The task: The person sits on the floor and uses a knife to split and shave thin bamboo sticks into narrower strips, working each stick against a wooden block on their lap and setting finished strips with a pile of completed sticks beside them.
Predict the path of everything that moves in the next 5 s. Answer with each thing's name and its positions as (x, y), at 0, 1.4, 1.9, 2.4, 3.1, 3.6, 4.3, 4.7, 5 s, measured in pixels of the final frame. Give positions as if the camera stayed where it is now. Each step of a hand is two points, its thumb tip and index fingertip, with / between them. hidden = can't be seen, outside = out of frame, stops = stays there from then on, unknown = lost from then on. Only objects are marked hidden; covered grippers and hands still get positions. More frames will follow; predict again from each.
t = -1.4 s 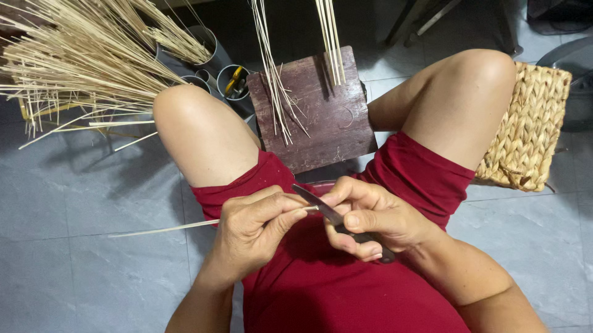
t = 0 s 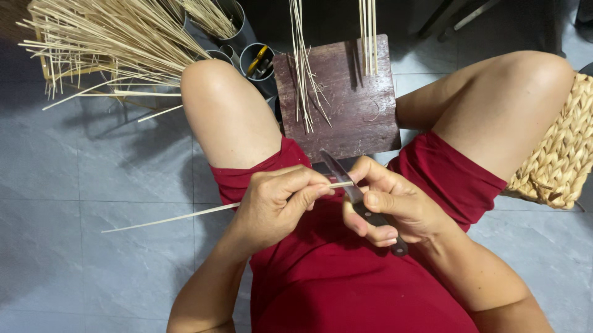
dark-handled knife: (361, 203) (351, 284) hidden hidden (485, 110) (405, 162) (385, 175) (395, 147) (404, 117)
long bamboo strip: (232, 206) (252, 194) (254, 219) (232, 230) (301, 155) (339, 142) (357, 146) (382, 144) (366, 135)
left hand: (324, 188)/(328, 187) (323, 255)/(336, 253) (323, 299)/(323, 290) (318, 298)/(326, 285) (297, 159)/(297, 155) (333, 141)/(338, 140) (346, 146)/(347, 146) (313, 146)/(323, 144) (296, 122)/(300, 117)
right hand: (372, 193)/(352, 182) (394, 285)/(382, 279) unknown

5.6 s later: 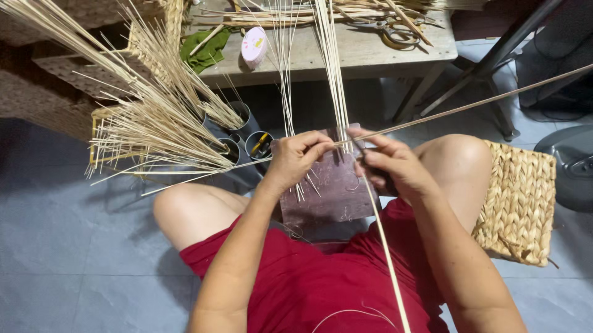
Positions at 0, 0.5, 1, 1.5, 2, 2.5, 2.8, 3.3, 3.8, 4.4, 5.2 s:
dark-handled knife: (369, 165) (359, 159) (358, 157) (343, 162) (340, 170) (338, 172) (340, 173) (366, 125) (345, 120) (340, 125) (349, 144)
long bamboo strip: (369, 190) (364, 200) (364, 217) (360, 234) (367, 246) (361, 253) (369, 254) (481, 167) (311, 235) (286, 251) (274, 224)
thin split bamboo strip: hidden hidden hidden hidden hidden hidden hidden (482, 85) (265, 214) (271, 254) (250, 222)
left hand: (326, 146)/(328, 146) (314, 152)/(318, 151) (325, 142)/(331, 142) (311, 156)/(316, 155) (317, 154)/(322, 155) (315, 154)/(319, 155) (314, 154)/(320, 152) (285, 139)/(286, 131) (289, 130)/(323, 139) (307, 165)/(319, 164) (271, 151)/(282, 145)
right hand: (371, 156)/(357, 132) (363, 152)/(347, 146) (359, 149)/(344, 134) (338, 156)/(323, 150) (330, 162)/(315, 150) (322, 160)/(309, 152) (321, 162)/(309, 151) (358, 107)/(349, 86) (337, 113)/(326, 93) (335, 123)/(342, 84) (340, 118)/(335, 118)

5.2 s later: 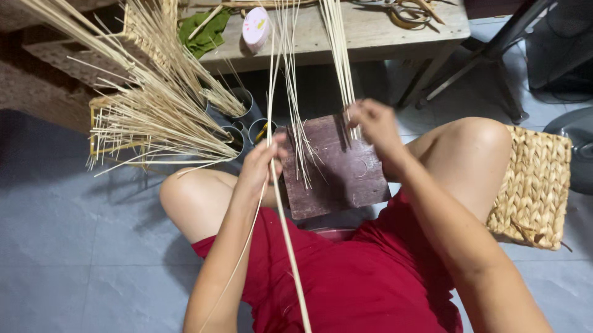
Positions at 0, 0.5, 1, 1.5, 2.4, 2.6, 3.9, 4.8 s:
dark-handled knife: (357, 130) (338, 148) (347, 136) (345, 143) (344, 145) (358, 151) (400, 132) (388, 151)
long bamboo strip: (281, 213) (331, 164) (337, 124) (344, 123) (347, 123) (350, 123) (390, 124) (292, 198)
thin split bamboo strip: (257, 211) (273, 164) (280, 148) (294, 140) (324, 130) (312, 99) (314, 117) (314, 117)
left hand: (276, 139)/(286, 132) (276, 102)/(286, 98) (281, 115)/(289, 106) (301, 106)/(305, 100) (333, 143)/(338, 141) (325, 129)/(330, 125) (331, 196)/(340, 202) (142, 241)/(142, 229)
right hand: (347, 103)/(342, 103) (322, 137)/(321, 143) (327, 114)/(327, 122) (337, 121)/(340, 118) (337, 121)/(336, 125) (345, 140)/(352, 148) (382, 125)/(381, 129) (364, 143)/(358, 145)

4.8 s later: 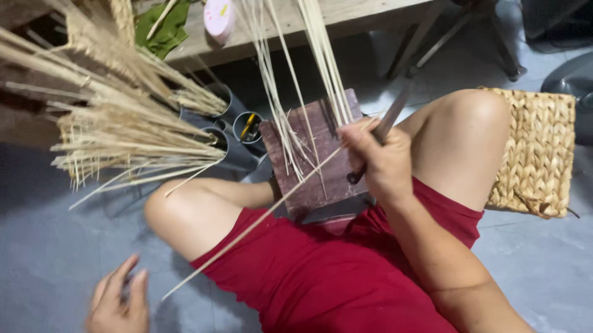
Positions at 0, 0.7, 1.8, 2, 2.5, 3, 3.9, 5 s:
dark-handled knife: (378, 137) (360, 181) (354, 227) (355, 228) (354, 230) (353, 233) (347, 231) (345, 228)
long bamboo strip: (283, 200) (252, 251) (249, 248) (249, 246) (250, 245) (245, 244) (241, 243) (251, 253)
left hand: (140, 259)/(138, 246) (302, 195)/(310, 179) (309, 211)/(312, 204) (308, 211)/(310, 203) (311, 213)/(310, 205) (309, 214)/(310, 209) (306, 211)/(306, 206) (310, 216)/(308, 213)
right hand: (351, 132)/(346, 134) (364, 171)/(329, 158) (363, 215)/(326, 197) (363, 214)/(325, 198) (363, 217)/(327, 201) (359, 222)/(330, 203) (352, 220)/(327, 201) (349, 214)/(325, 204)

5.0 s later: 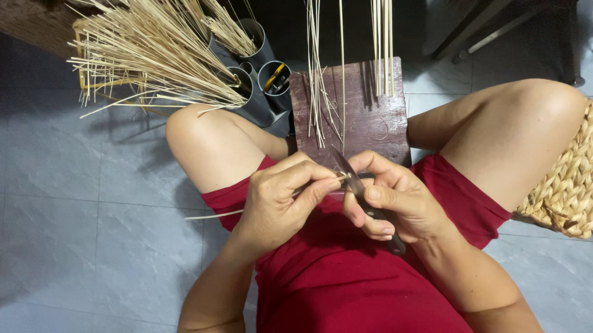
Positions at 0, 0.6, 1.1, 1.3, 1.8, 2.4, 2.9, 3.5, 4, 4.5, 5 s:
dark-handled knife: (366, 201) (368, 202) hidden hidden hidden (465, 159) (382, 226) (399, 171) (386, 184) (391, 156) (386, 153)
long bamboo strip: (264, 204) (257, 204) (265, 238) (265, 241) (260, 245) (297, 217) (319, 206) (325, 174) (355, 155) (361, 146) (375, 156)
left hand: (334, 180)/(332, 177) (329, 191)/(331, 183) (332, 330)/(344, 325) (316, 322)/(328, 316) (306, 326)/(318, 322) (297, 223)/(287, 210) (314, 208)/(308, 201) (295, 175)/(293, 172) (325, 149)/(321, 146) (328, 137)/(325, 134) (350, 120)/(350, 117)
right hand: (374, 187)/(350, 172) (380, 187)/(361, 181) (461, 330)/(435, 313) (458, 331)/(438, 317) (446, 324)/(442, 320) (490, 151)/(473, 141) (390, 235)/(362, 185) (408, 166)/(381, 146) (388, 181)/(366, 139) (397, 148)/(377, 123) (390, 151)/(373, 116)

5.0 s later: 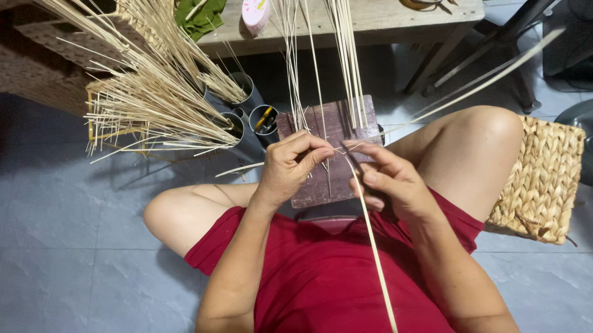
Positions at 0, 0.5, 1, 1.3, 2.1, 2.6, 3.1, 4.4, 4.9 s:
dark-handled knife: (366, 178) (369, 180) (365, 172) (364, 171) (357, 175) (375, 151) (353, 172) (405, 133) (365, 127)
long bamboo strip: (356, 180) (355, 191) (357, 196) (357, 202) (361, 214) (352, 220) (373, 226) (453, 203) (375, 233)
thin split bamboo strip: hidden hidden hidden hidden hidden hidden hidden (442, 148) (365, 243)
left hand: (330, 150)/(330, 148) (325, 156)/(325, 155) (329, 156)/(327, 154) (328, 153)/(327, 150) (327, 159)/(328, 156) (316, 148)/(318, 147) (320, 150)/(319, 145) (318, 269)/(341, 259) (366, 142)/(370, 143)
right hand: (368, 175)/(351, 145) (367, 177)/(353, 153) (369, 172)/(358, 145) (364, 166)/(355, 142) (357, 172)/(339, 148) (372, 134)/(360, 121) (343, 162)/(326, 144) (405, 133)/(401, 101) (372, 132)/(354, 117)

